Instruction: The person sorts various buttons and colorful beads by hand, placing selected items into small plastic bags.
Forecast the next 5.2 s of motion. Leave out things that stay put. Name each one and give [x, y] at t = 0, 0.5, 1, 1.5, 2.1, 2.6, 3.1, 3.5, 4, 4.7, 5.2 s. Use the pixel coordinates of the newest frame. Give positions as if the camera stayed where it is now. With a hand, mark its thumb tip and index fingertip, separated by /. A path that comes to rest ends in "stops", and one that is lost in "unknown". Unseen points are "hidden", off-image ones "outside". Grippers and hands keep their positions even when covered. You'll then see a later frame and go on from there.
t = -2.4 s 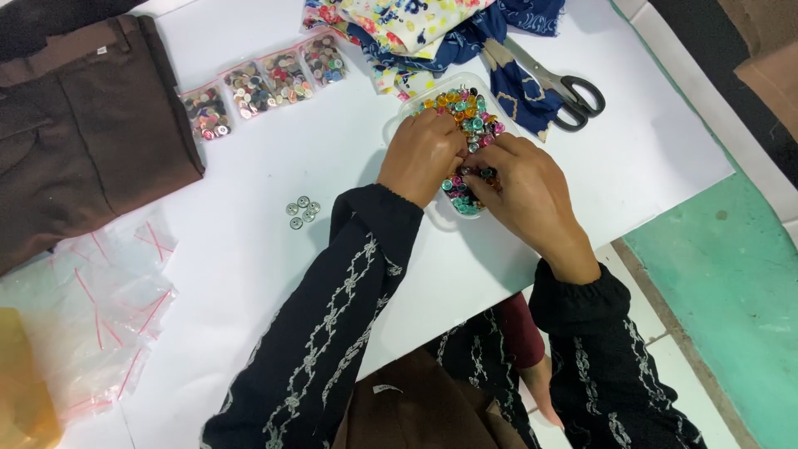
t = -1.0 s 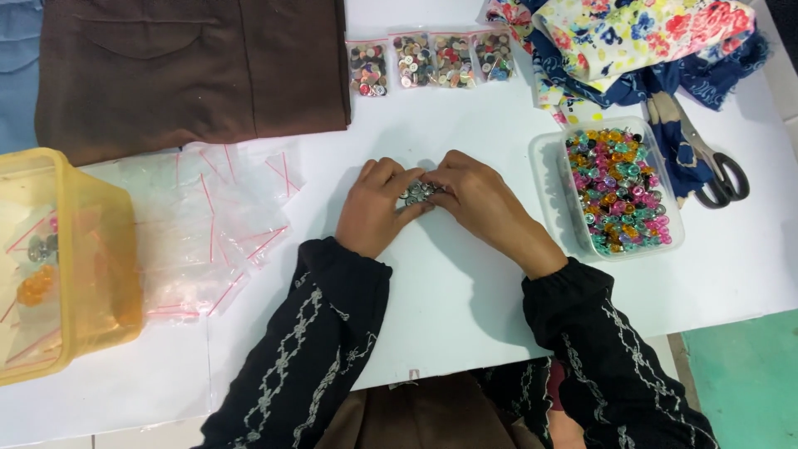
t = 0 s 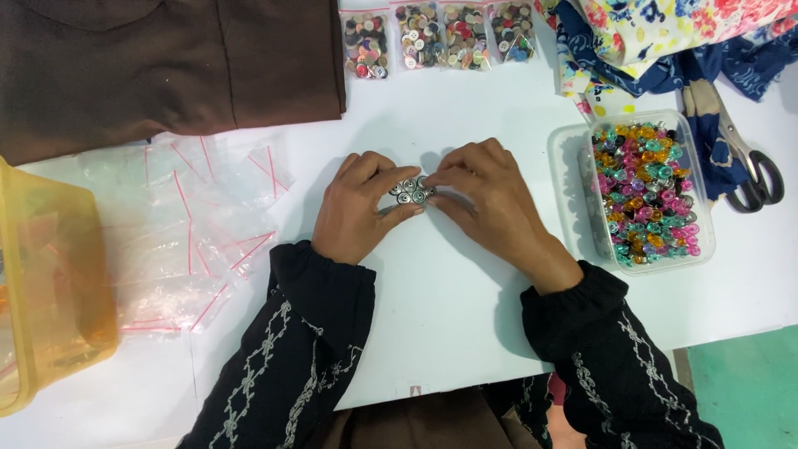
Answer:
bunch of silver-gray buttons: [411, 191] [409, 190] [404, 194] [400, 191] [397, 196] [455, 178] [452, 177] [393, 192] [435, 184] [446, 182] [442, 183]
left hand: [418, 204]/[419, 172] [416, 206]/[417, 169] [413, 213]/[414, 158] [415, 223]/[413, 155] [414, 219]/[412, 152] [413, 217]/[414, 156] [404, 207]/[415, 162] [380, 198]/[410, 159] [412, 180]/[431, 156] [441, 192]/[442, 159] [435, 191]/[440, 170]
right hand: [433, 193]/[431, 184] [437, 185]/[428, 173] [444, 176]/[440, 173] [433, 193]/[431, 189] [421, 203]/[405, 191] [458, 190]/[452, 159] [460, 190]/[453, 157] [406, 211]/[397, 203] [450, 185]/[444, 177] [462, 189]/[453, 169] [475, 180]/[466, 164]

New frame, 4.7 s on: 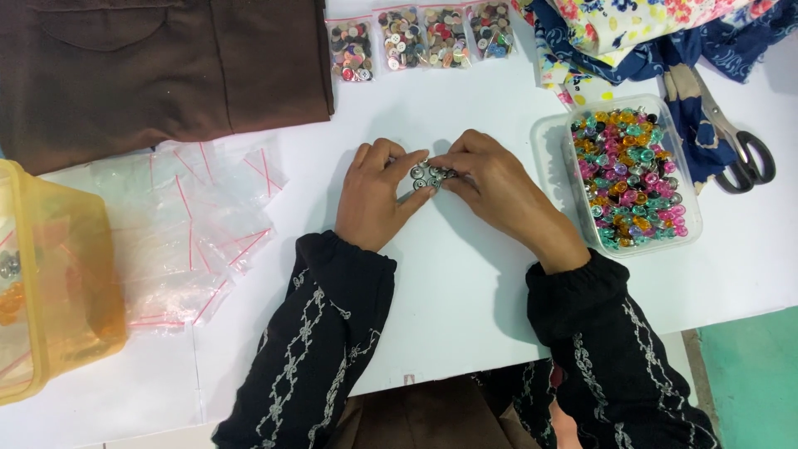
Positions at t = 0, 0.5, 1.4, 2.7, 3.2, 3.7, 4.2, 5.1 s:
left hand: [426, 186]/[425, 154] [420, 185]/[423, 165] [419, 187]/[422, 156] [411, 179]/[422, 154] stops
right hand: [445, 182]/[435, 163] [457, 172]/[448, 158] [434, 174]/[430, 170] [462, 176]/[454, 154] [459, 179]/[448, 162] [465, 158]/[451, 144] [451, 177]/[433, 161] [455, 173]/[446, 160]

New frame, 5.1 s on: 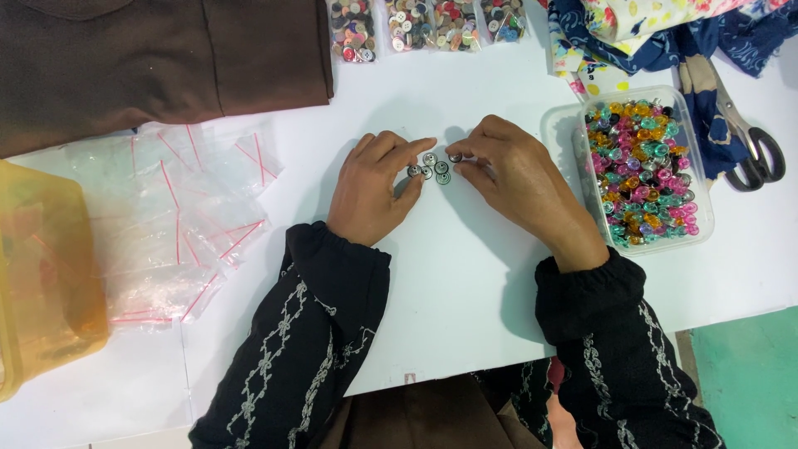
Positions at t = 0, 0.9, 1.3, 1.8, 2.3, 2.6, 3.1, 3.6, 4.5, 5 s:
left hand: [417, 174]/[433, 145] [422, 174]/[432, 159] [423, 176]/[433, 154] [423, 175]/[431, 162] [413, 177]/[433, 147] [409, 176]/[432, 147] [409, 176]/[432, 143] [421, 189]/[441, 144] stops
right hand: [461, 165]/[453, 151] [468, 165]/[461, 154] [475, 176]/[460, 155] [458, 180]/[449, 162] [450, 187]/[445, 153] [452, 178]/[443, 155] [448, 181]/[441, 156] [442, 184]/[433, 159] [450, 201]/[438, 160] [453, 199]/[439, 168]

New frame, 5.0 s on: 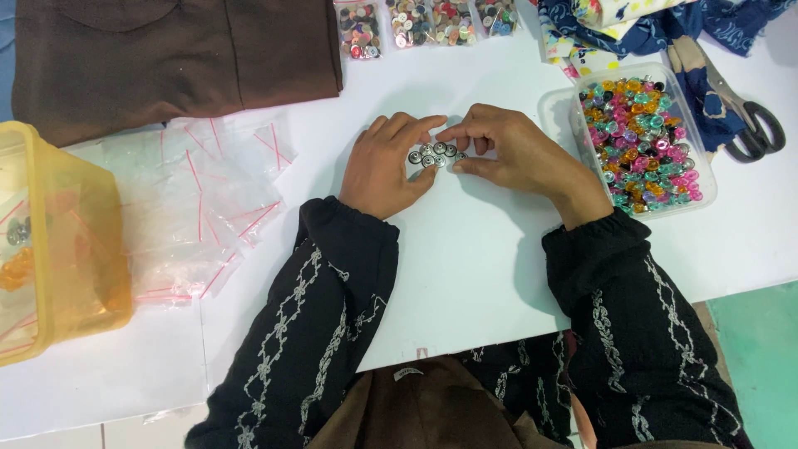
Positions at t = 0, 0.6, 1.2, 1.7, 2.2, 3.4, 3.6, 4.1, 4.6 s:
bunch of silver-gray buttons: [435, 153] [429, 153] [428, 150] [428, 146] [423, 146] [417, 149] [414, 149] stops
left hand: [429, 167]/[444, 123] [432, 166]/[445, 121] [426, 162]/[440, 120] [419, 155]/[433, 117] [417, 156]/[431, 117] [415, 157]/[431, 116] [414, 156]/[430, 116] [402, 140]/[427, 112] [414, 150]/[429, 113]
right hand: [457, 170]/[442, 139] [443, 165]/[434, 139] [446, 160]/[439, 136] [458, 142]/[450, 127] [442, 144]/[438, 134] [436, 155]/[434, 145] [441, 150]/[438, 143] [432, 153]/[422, 145] [445, 140]/[440, 137]

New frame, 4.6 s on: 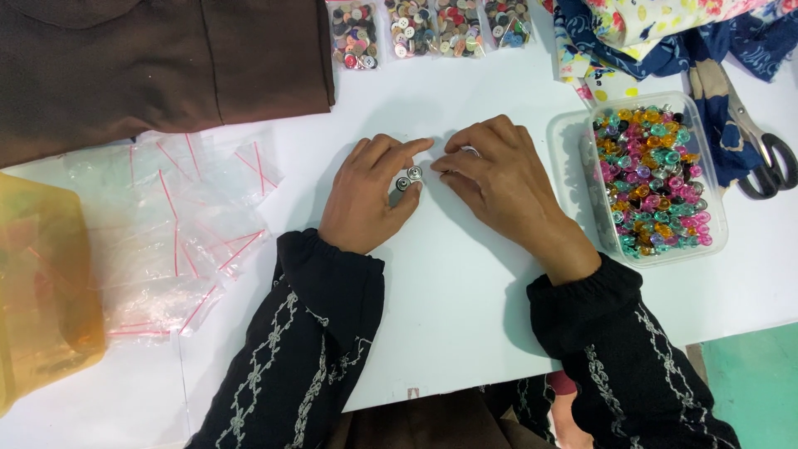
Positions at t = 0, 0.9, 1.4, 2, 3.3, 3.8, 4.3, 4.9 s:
bunch of silver-gray buttons: [409, 178] [414, 178] [443, 170] [436, 172] [441, 168] [441, 169] [430, 173] [441, 167]
left hand: [413, 181]/[431, 145] [399, 186]/[423, 147] [403, 171]/[414, 134] [425, 184]/[435, 145] [420, 175]/[429, 161] [418, 174]/[422, 162] [416, 178]/[423, 152] [414, 178]/[420, 147]
right hand: [446, 171]/[442, 169] [434, 192]/[424, 170] [459, 198]/[448, 154] [446, 185]/[433, 156] [478, 158]/[471, 143] [469, 157]/[462, 147] [452, 174]/[443, 162] [467, 177]/[464, 143]

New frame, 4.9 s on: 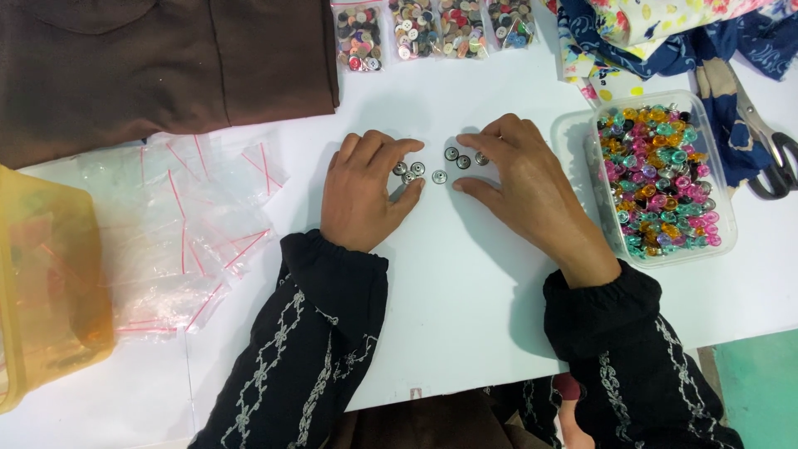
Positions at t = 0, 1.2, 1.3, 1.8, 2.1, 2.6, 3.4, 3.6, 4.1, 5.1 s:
bunch of silver-gray buttons: [440, 167] [429, 170] [429, 171] [422, 175] [419, 183] stops
small clear zip bag: hidden hidden hidden hidden hidden [183, 265] [166, 206] [67, 190] [325, 274] [378, 205]
left hand: [414, 178]/[420, 148] [395, 167]/[418, 145] [395, 166]/[418, 144] [417, 182]/[423, 150] [406, 192]/[404, 160] [171, 289]/[128, 270] [200, 283]/[178, 266] [193, 288]/[168, 268] [294, 248]/[306, 226] [373, 200]/[365, 195]
right hand: [467, 177]/[464, 144] [451, 169]/[440, 155] [451, 170]/[438, 157] [430, 192]/[421, 174] [420, 197]/[415, 176] [239, 270]/[205, 248] [165, 226]/[163, 224] [118, 211]/[110, 210] [340, 229]/[326, 252] [396, 191]/[388, 170]

